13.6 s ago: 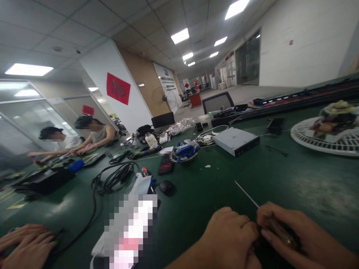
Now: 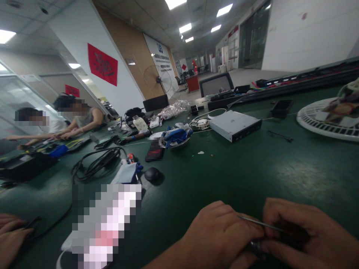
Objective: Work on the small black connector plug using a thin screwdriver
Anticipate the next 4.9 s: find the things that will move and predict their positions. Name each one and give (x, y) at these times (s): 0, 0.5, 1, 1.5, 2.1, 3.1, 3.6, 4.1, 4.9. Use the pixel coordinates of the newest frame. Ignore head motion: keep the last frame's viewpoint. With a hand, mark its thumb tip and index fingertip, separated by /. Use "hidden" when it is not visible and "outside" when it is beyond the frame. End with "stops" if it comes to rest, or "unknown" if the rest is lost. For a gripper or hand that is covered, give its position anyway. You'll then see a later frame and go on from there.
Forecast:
thin screwdriver: (275, 227) (271, 220) (266, 211) (266, 219) (266, 224) (264, 223) (265, 216) (258, 221) (264, 216)
small black connector plug: (254, 247) (257, 243) (241, 221) (224, 208) (228, 213) (227, 211) (227, 211) (222, 202) (211, 190)
left hand: (264, 257)/(269, 237) outside/(272, 232) (248, 229)/(250, 211) (223, 210)/(234, 202) (228, 215)/(239, 203) (229, 215)/(238, 201) (228, 214)/(236, 199) (223, 207)/(228, 187) (213, 198)/(214, 183)
right hand: (261, 242)/(273, 247) (259, 238)/(263, 237) (263, 218)/(249, 203) (265, 225)/(242, 212) (272, 228)/(242, 212) (278, 234)/(247, 226) (276, 231)/(244, 216) (282, 244)/(240, 222) (265, 224)/(263, 231)

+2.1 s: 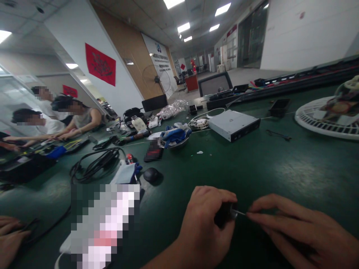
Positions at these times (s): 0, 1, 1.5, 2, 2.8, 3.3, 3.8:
thin screwdriver: (264, 223) (261, 222) (262, 215) (256, 220) (261, 215) (258, 211) (263, 193)
small black connector plug: (225, 213) (225, 210) (225, 210) (220, 202) (209, 190) hidden hidden
left hand: (226, 214)/(236, 202) (227, 215)/(235, 200) (226, 214)/(234, 198) (221, 207)/(226, 186) (211, 198)/(212, 182) unknown
right hand: (269, 227)/(240, 212) (275, 233)/(244, 225) (273, 229)/(241, 216) (279, 243)/(237, 222) (263, 223)/(260, 229) (258, 215)/(248, 213) (256, 198)/(250, 197)

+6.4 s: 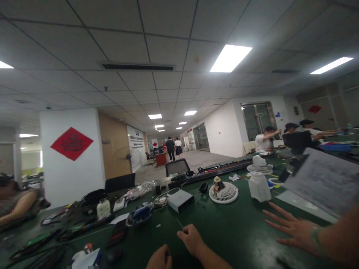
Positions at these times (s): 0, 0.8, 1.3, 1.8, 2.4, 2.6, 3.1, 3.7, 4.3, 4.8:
thin screwdriver: (182, 226) (182, 248) outside (183, 268) outside outside (186, 268) (186, 265) (187, 250) (203, 232)
small black connector plug: hidden (164, 263) outside outside outside outside outside outside outside outside
right hand: (178, 231)/(181, 233) (180, 254)/(181, 249) outside/(185, 268) outside/(183, 265) outside/(185, 264) outside/(185, 264) (185, 268)/(187, 261) (186, 266)/(188, 260) (189, 264)/(192, 257) (196, 252)/(200, 248)

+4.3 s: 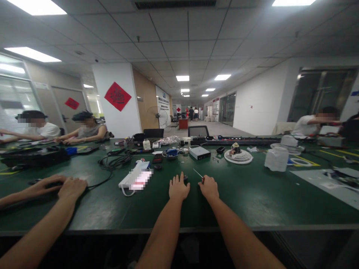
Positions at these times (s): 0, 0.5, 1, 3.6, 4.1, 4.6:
thin screwdriver: (200, 176) (213, 171) (211, 169) hidden (201, 166) (198, 168)
left hand: (188, 183)/(184, 176) (188, 184)/(183, 177) (189, 183)/(183, 176) (192, 178)/(188, 177) stops
right hand: (200, 182)/(202, 179) (206, 178)/(209, 178) (206, 174)/(209, 175) unknown

